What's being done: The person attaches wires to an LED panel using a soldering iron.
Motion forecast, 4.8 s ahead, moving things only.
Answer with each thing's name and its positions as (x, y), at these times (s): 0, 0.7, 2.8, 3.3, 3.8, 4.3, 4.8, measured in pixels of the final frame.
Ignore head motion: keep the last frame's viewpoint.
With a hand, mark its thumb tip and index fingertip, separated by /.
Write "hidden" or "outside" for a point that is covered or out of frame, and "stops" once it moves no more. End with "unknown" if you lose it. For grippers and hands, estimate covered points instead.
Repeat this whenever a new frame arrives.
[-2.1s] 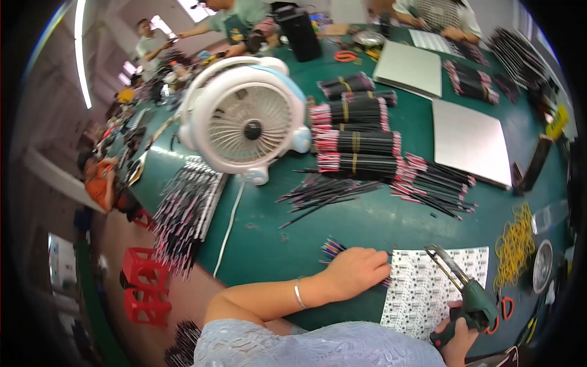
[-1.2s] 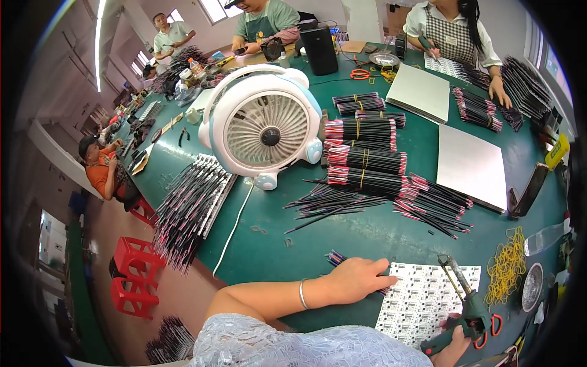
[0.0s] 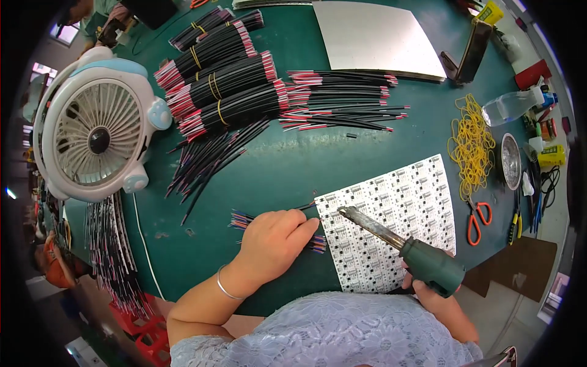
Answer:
green soldering gun: (422, 258) (407, 261) hidden hidden (461, 230) (427, 268) (413, 274)
handful of black wires: (277, 232) (277, 232) (275, 230) (248, 249) (279, 264) (279, 256) (285, 253)
left hand: (300, 236)/(312, 222) (299, 238)/(311, 223) (295, 226)/(303, 214) (258, 240)/(260, 217) (297, 257)/(301, 252) (300, 252)/(311, 241) (312, 249)/(317, 240)

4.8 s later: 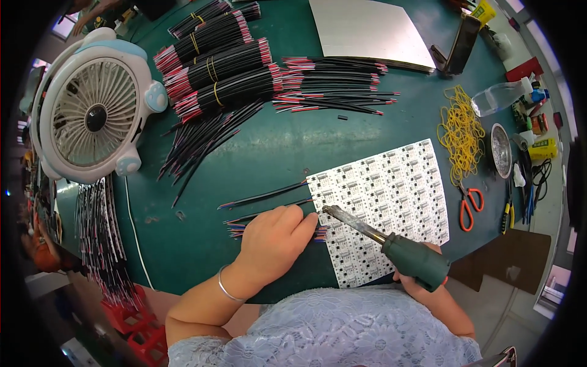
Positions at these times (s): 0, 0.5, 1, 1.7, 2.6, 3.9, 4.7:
green soldering gun: (407, 256) (399, 259) (414, 256) (400, 265) (422, 264) (408, 274) (408, 274)
handful of black wires: (277, 232) (275, 232) (276, 230) hidden (275, 248) (279, 251) (279, 252)
right hand: (398, 269)/(396, 256) (393, 277)/(391, 262) (400, 268)/(397, 258) (394, 282)/(394, 263) (410, 281)/(412, 257) (398, 286)/(395, 278) (394, 287)/(393, 278)

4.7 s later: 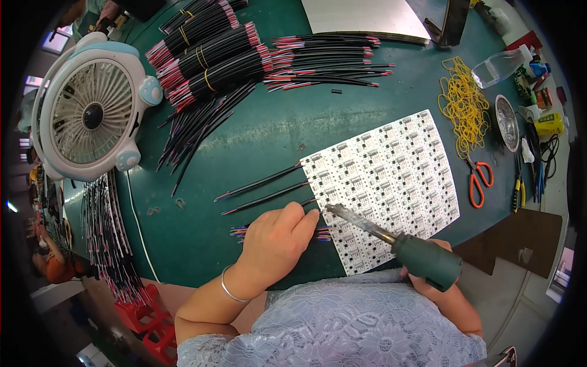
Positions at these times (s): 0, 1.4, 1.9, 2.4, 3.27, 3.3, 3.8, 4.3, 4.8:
green soldering gun: (417, 255) (429, 261) (443, 259) (413, 267) (419, 270) (419, 270) (409, 272) (440, 269) (418, 278)
handful of black wires: (280, 235) (280, 233) (284, 245) (283, 248) (285, 247) (285, 247) (285, 247) (296, 268) (291, 259)
left hand: (304, 228)/(313, 215) (303, 229)/(312, 219) (312, 251)/(317, 234) (303, 245)/(317, 232) (305, 242)/(317, 230) (305, 242)/(317, 229) (309, 244)/(320, 233) (311, 261)/(320, 252) (308, 261)/(325, 246)
right hand: (402, 269)/(401, 260) (404, 276)/(404, 260) (429, 280)/(427, 247) (401, 286)/(400, 271) (406, 284)/(407, 267) (406, 283)/(407, 267) (401, 287)/(400, 274) (422, 281)/(420, 267) (409, 290)/(406, 279)

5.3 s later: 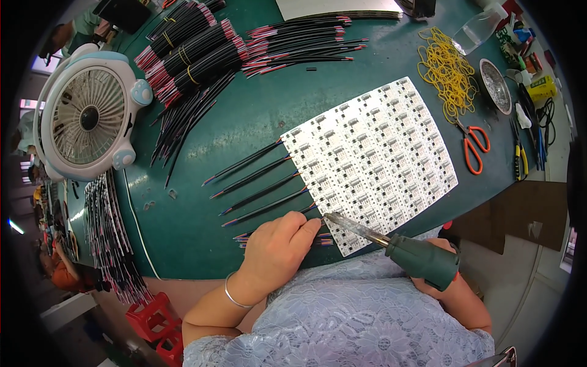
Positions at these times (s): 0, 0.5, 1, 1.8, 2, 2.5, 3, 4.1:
green soldering gun: (413, 256) (426, 254) (416, 256) (438, 245) (439, 258) (424, 259) (424, 263) (446, 259)
handful of black wires: (283, 240) (281, 237) (283, 238) (274, 240) (286, 254) (292, 253) stops
left hand: (303, 241)/(315, 225) (303, 237)/(314, 223) (303, 236)/(316, 225) (293, 237)/(309, 222) (304, 252)/(322, 235) (311, 250)/(323, 238) stops
right hand: (407, 273)/(402, 259) (416, 270)/(415, 256) (410, 275)/(407, 259) (424, 259)/(420, 247) (427, 274)/(422, 267) (416, 275)/(412, 265) (418, 275)/(415, 266) (434, 281)/(428, 263)

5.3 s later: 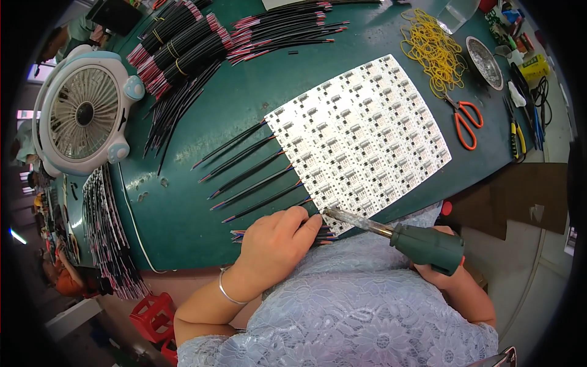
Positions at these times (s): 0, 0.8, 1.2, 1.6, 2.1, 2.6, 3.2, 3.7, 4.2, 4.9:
green soldering gun: (417, 244) (444, 246) (429, 255) (422, 254) (440, 253) (424, 256) (423, 257) (425, 250) (422, 253) (448, 136)
handful of black wires: (283, 236) (286, 243) (288, 249) (289, 249) (289, 250) (288, 250) (288, 250) (290, 250) (290, 250) (200, 204)
left hand: (304, 233)/(315, 220) (308, 238)/(319, 223) (310, 244)/(319, 231) (310, 244)/(320, 230) (305, 245)/(321, 232) (306, 247)/(323, 234) (311, 246)/(322, 232) (312, 246)/(323, 232) (313, 244)/(322, 232) (213, 194)/(217, 164)
right hand: (411, 264)/(406, 249) (429, 264)/(425, 254) (421, 272)/(416, 259) (415, 276)/(412, 260) (428, 273)/(422, 261) (418, 273)/(413, 260) (418, 275)/(412, 261) (419, 268)/(415, 257) (418, 274)/(412, 259) (446, 150)/(429, 133)

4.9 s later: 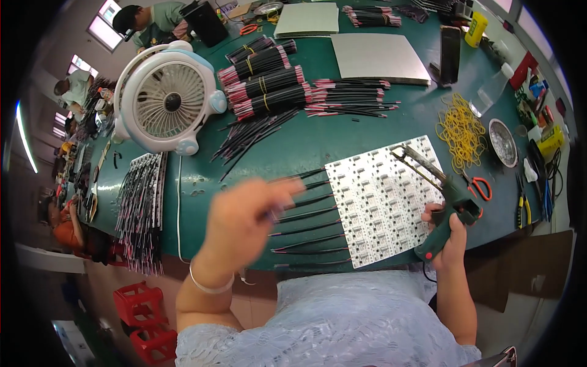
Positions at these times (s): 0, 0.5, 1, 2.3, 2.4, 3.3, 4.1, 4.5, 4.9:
green soldering gun: (456, 202) (466, 199) (462, 194) (411, 124) (410, 131) (493, 114) (519, 139) (519, 139) (414, 123)
handful of black wires: (268, 211) (318, 86) hidden hidden hidden hidden hidden hidden hidden
bundle of black red-tipped wires: (271, 102) (271, 102) (271, 102) (392, 128) (398, 135) (359, 86) (351, 81) stops
bundle of black red-tipped wires: (264, 84) (264, 84) (264, 84) (264, 84) (264, 84) (264, 84) (270, 96) (258, 53) (392, 105)
left hand: (278, 207)/(291, 187) (324, 100)/(327, 85) (341, 100)/(339, 85) (379, 104)/(397, 121) (414, 150)/(400, 124) (358, 113)/(358, 79) (275, 113)/(270, 91) (253, 69)/(253, 65) (372, 141)/(369, 126)
right hand: (452, 213)/(442, 198) (467, 211)/(454, 202) (461, 208)/(448, 196) (407, 143)/(428, 102) (403, 151)/(426, 110) (480, 118)/(489, 116) (493, 138)/(495, 136) (488, 141)/(497, 127) (394, 152)/(408, 120)

